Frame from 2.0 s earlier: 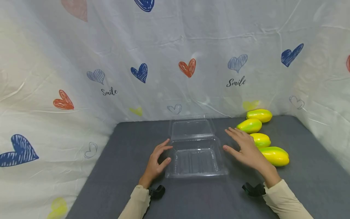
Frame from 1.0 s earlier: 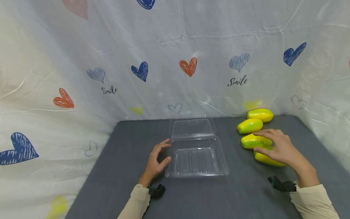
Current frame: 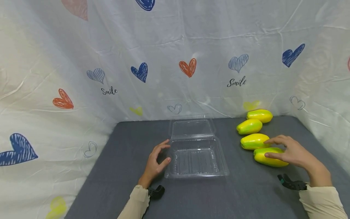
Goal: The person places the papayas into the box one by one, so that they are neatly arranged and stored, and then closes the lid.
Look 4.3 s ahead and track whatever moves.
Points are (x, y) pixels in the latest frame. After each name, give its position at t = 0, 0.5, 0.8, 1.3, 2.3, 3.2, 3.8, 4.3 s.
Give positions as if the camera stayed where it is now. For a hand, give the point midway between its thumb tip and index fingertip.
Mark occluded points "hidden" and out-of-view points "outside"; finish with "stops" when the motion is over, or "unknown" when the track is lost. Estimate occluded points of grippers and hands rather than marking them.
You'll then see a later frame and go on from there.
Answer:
yellow-green papaya: (271, 157) (270, 157) (271, 158) (270, 159) (256, 152) (236, 144) (226, 140) (220, 138)
right hand: (263, 150) (266, 154) (266, 155) (265, 156) (252, 148) (234, 140) (224, 137) (218, 135)

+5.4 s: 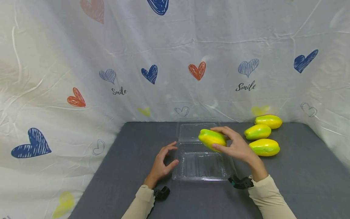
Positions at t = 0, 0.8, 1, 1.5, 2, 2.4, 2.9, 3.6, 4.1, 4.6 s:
yellow-green papaya: (213, 140) (202, 142) (200, 143) (197, 145) (195, 145) (192, 146) (191, 147) (190, 149) (188, 151) (188, 152)
right hand: (211, 138) (201, 140) (198, 141) (195, 143) (192, 143) (191, 144) (190, 145) (188, 146) (187, 148) (186, 150)

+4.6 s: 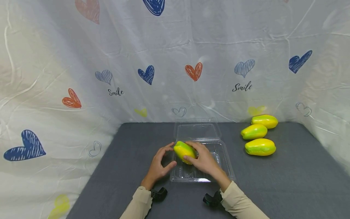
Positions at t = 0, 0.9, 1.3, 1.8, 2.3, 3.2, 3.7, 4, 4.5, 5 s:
right hand: (183, 150) (185, 151) (185, 150) (186, 149) (190, 147) (215, 145) (225, 143) (231, 141) (238, 139) (245, 137)

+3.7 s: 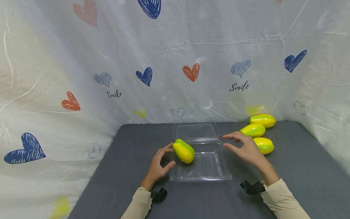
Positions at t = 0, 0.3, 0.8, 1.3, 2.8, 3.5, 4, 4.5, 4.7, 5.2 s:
right hand: (223, 143) (229, 140) (236, 138) (242, 136) (250, 137) (253, 141) (252, 142) (253, 143) (253, 144) (251, 146)

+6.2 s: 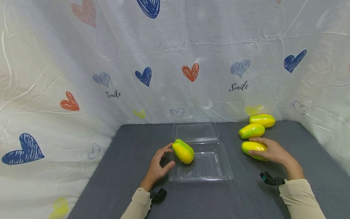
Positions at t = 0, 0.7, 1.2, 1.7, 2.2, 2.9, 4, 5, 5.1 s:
yellow-green papaya: (256, 150) (253, 145) (251, 143) (247, 143) (243, 144) (241, 142) (236, 143) (234, 144) (233, 144)
right hand: (248, 146) (248, 140) (246, 138) (242, 138) (238, 139) (236, 138) (232, 139) (229, 140) (229, 140)

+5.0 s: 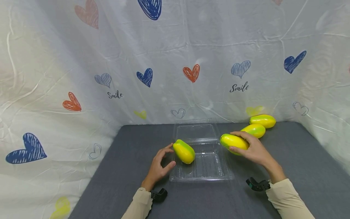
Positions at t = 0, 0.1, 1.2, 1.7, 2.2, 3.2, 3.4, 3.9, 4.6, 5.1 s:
yellow-green papaya: (235, 144) (234, 144) (228, 145) (226, 146) (223, 147) (218, 149) (217, 150) (213, 151) (208, 155) (204, 158)
right hand: (230, 141) (229, 141) (224, 143) (222, 143) (219, 144) (213, 147) (212, 148) (209, 150) (203, 154) (199, 157)

